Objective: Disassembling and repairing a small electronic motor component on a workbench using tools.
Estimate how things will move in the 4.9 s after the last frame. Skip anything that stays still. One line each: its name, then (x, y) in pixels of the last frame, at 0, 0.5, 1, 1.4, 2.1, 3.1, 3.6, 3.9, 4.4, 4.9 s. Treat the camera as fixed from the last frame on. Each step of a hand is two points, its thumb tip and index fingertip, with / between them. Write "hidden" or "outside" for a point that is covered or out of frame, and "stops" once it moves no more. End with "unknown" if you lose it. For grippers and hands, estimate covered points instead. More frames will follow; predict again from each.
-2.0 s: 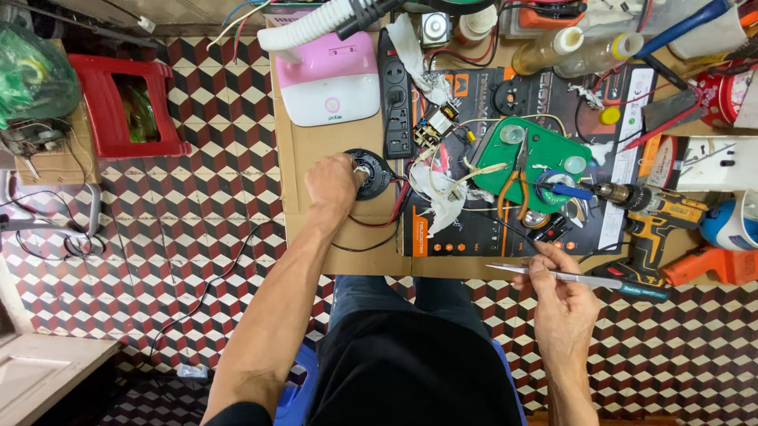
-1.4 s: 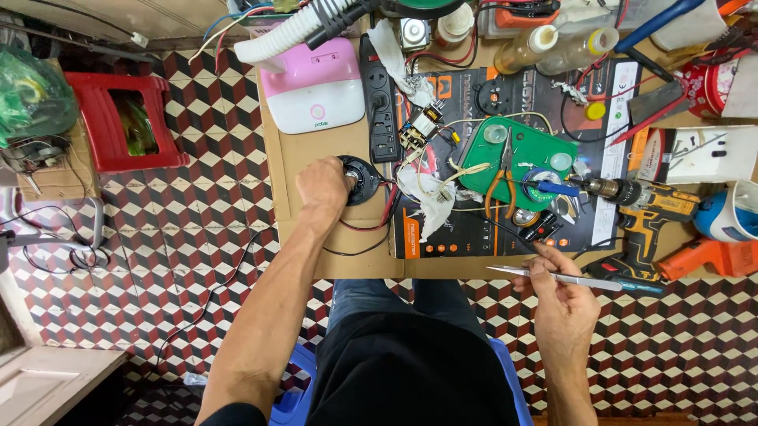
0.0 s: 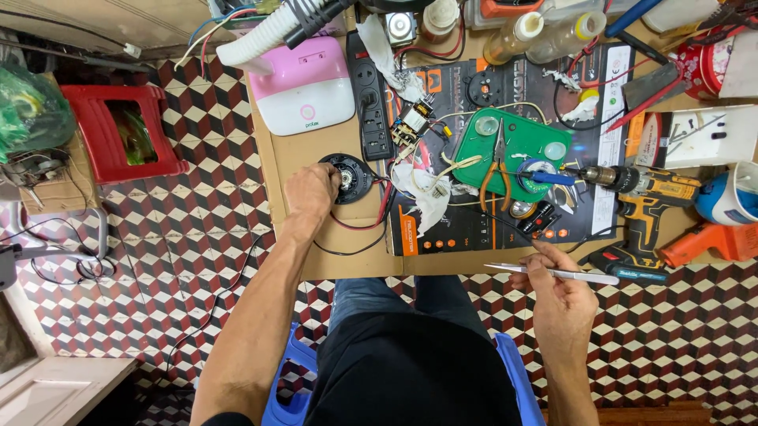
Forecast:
metal tweezers: (552, 273) (551, 273) (543, 272) (489, 241) (467, 218) hidden hidden hidden hidden hidden
small cream plastic gear: hidden hidden hidden hidden hidden (434, 211) (426, 201) (440, 209) (466, 208) (487, 255)
small white tissue scrap: hidden hidden hidden hidden hidden (462, 184) (466, 201) (474, 210) (491, 217) (496, 240)
large crumpled white tissue: (422, 194) (422, 194) (422, 194) (430, 190) (431, 182) (416, 178) (416, 178) (416, 178) (416, 178) hidden
left hand: (338, 175)/(333, 173) (344, 178)/(337, 173) (348, 180)/(339, 175) (437, 207)/(427, 199) (457, 199)/(442, 185) (434, 221)/(426, 204) (426, 216)/(419, 197) (442, 222)/(429, 198) (469, 230)/(456, 205) (494, 275)/(487, 231)
right hand: (536, 262)/(536, 244) (536, 263)/(537, 243) (528, 262)/(526, 245) (475, 257)/(477, 245) (479, 229)/(481, 224) (466, 200)/(478, 177) (464, 208)/(468, 204) (483, 215)/(484, 209) (503, 222)/(498, 208) (509, 246)/(505, 229)

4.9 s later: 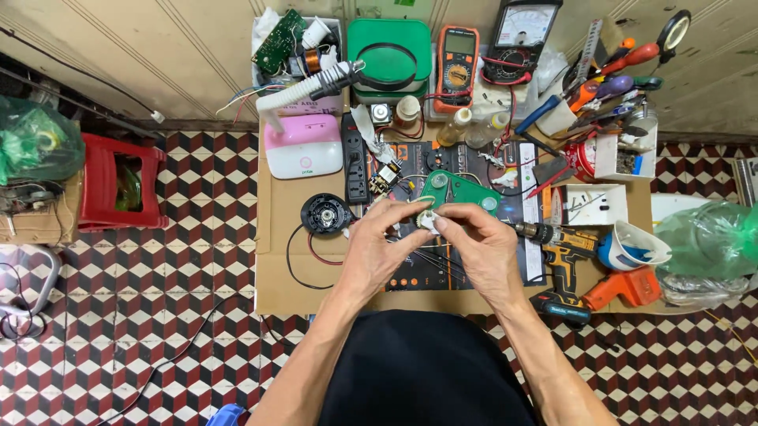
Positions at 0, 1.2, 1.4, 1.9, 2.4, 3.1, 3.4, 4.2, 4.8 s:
small cream plastic gear: (425, 219) (431, 225) (438, 229) (435, 231) (430, 218) (434, 225) (435, 228) (434, 214) (428, 206)
small white tissue scrap: (432, 221) (438, 224) (444, 227) (445, 238) (440, 228) (451, 240) (447, 241) (452, 223) (461, 237)
left hand: (430, 234)/(424, 202) (431, 237)/(430, 223) (442, 247)/(439, 231) (437, 250)/(437, 225) (428, 229)/(426, 220) (433, 240)/(428, 220) (427, 239)/(425, 226) (429, 228)/(436, 204) (420, 211)/(421, 200)
right hand: (440, 225)/(438, 215) (453, 240)/(448, 226) (454, 237)/(450, 228) (452, 225)/(449, 221) (446, 232)/(438, 222) (453, 221)/(445, 217) (457, 240)/(449, 228) (464, 213)/(466, 207) (472, 232)/(479, 210)

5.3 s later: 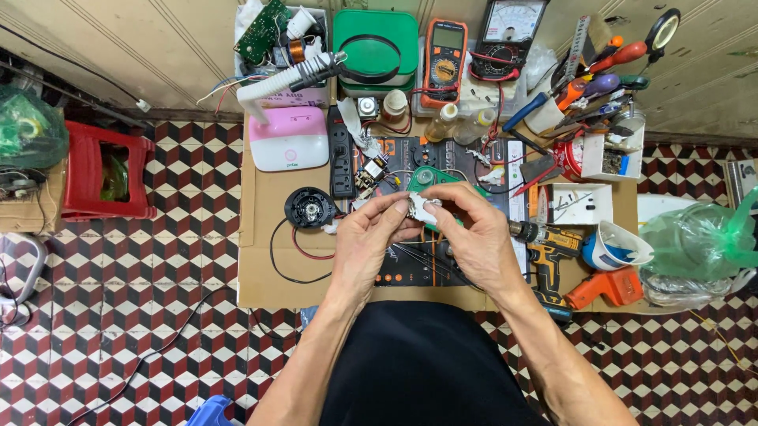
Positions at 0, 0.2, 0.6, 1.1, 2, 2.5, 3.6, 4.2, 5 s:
small cream plastic gear: (410, 207) (411, 209) (415, 211) (416, 212) (415, 207) (411, 210) (424, 216) (415, 226) (403, 221)
left hand: (401, 205)/(411, 196) (406, 213)/(414, 197) (419, 228)/(417, 197) (421, 228)/(421, 201) (412, 218)/(416, 195) (416, 221)/(411, 197) (424, 227)/(420, 205) (417, 237)/(419, 215) (406, 235)/(398, 211)
right hand: (428, 210)/(425, 197) (435, 212)/(427, 201) (434, 212)/(434, 201) (435, 213)/(432, 207) (436, 213)/(431, 198) (429, 216)/(430, 207) (440, 220)/(440, 208) (429, 230)/(431, 220) (437, 220)/(435, 199)

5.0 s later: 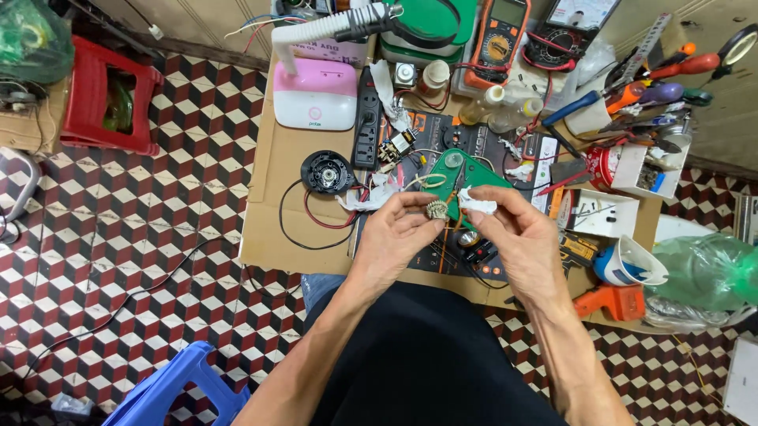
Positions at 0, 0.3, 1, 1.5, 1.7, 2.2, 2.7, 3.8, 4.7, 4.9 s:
small cream plastic gear: (436, 209) (434, 208) (444, 211) (437, 205) (437, 206) (445, 202) (442, 200) (408, 223) (304, 172) (308, 170)
small white tissue scrap: (476, 204) (464, 206) (467, 213) (472, 198) (456, 198) (469, 203) (484, 199) (439, 225) (382, 255) (394, 256)
left hand: (438, 225)/(431, 198) (435, 220)/(434, 194) (448, 222)/(447, 197) (438, 220)/(434, 192) (440, 221)/(439, 190) (454, 217)/(440, 180) (447, 221)/(429, 171) (414, 241)/(402, 188) (302, 179)/(304, 162) (306, 176)/(310, 161)
right hand: (474, 215)/(475, 192) (465, 215)/(462, 200) (460, 215)/(457, 206) (470, 203)/(468, 190) (453, 206)/(453, 193) (461, 202)/(468, 198) (479, 203)/(482, 193) (437, 224)/(436, 221) (381, 254)/(383, 252) (395, 255)/(395, 257)

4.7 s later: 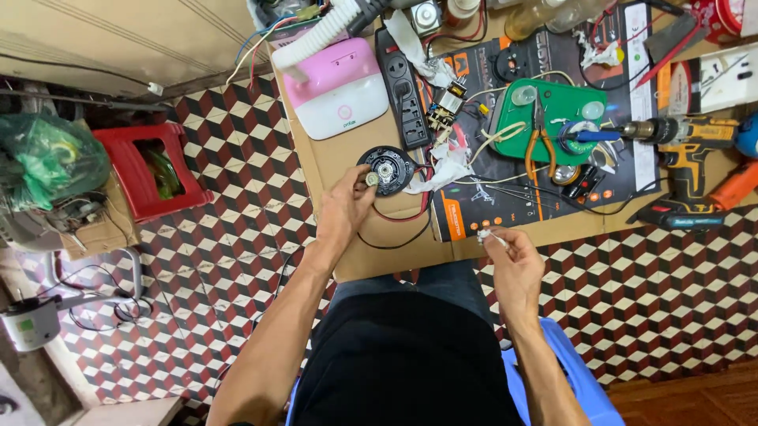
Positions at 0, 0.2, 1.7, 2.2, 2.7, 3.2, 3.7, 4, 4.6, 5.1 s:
small cream plastic gear: (372, 179) (374, 175) (382, 177) (384, 177) (388, 177) (390, 181) (388, 184) stops
small white tissue scrap: (489, 237) (497, 228) (484, 208) (486, 209) (485, 207) (485, 205) (486, 205) (482, 204) (459, 185) (459, 185)
left hand: (373, 187)/(367, 168) (376, 182)/(372, 164) (394, 181)/(373, 179) (394, 181)/(373, 171) (389, 183)/(379, 168) (387, 188)/(386, 174) (386, 188)/(382, 178) (386, 188)/(382, 180) (390, 188)/(381, 173) (391, 185)/(376, 182)
right hand: (488, 236)/(489, 233) (500, 227)/(499, 227) (497, 203)/(494, 202) (498, 203)/(495, 202) (498, 202)/(495, 202) (498, 202)/(495, 201) (499, 203)/(496, 202) (496, 197)/(489, 200) (489, 191)/(494, 183) (494, 203)/(501, 193)

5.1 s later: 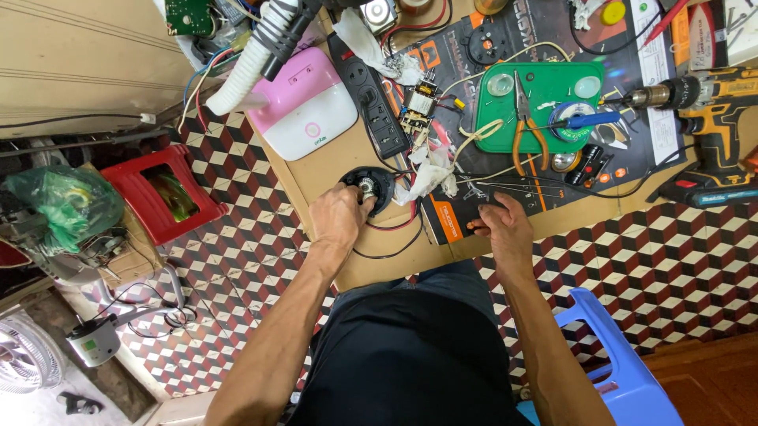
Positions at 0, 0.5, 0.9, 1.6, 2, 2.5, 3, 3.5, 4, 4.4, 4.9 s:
small white tissue scrap: (450, 186) (450, 186) (450, 186) (450, 186) (450, 183) (467, 184) (477, 193) (485, 199) (512, 205) (530, 178) (536, 169)
left hand: (373, 202)/(358, 200) (313, 197)/(330, 207) (277, 217)/(321, 212) (425, 245)/(425, 228) (453, 211)/(450, 194) (459, 206)/(460, 196) (446, 226)/(458, 213) (491, 251)/(480, 220) (504, 243)/(505, 220) (532, 213)/(527, 201) (562, 196)/(556, 170)
right hand: (483, 209)/(494, 194) (488, 235)/(497, 218) (490, 265)/(501, 244) (553, 224)/(549, 202) (571, 237)/(564, 217) (522, 215)/(510, 200) (499, 223)/(487, 206) (498, 213)/(495, 209) (536, 217)/(518, 218) (559, 215)/(540, 194) (567, 179)/(551, 165)

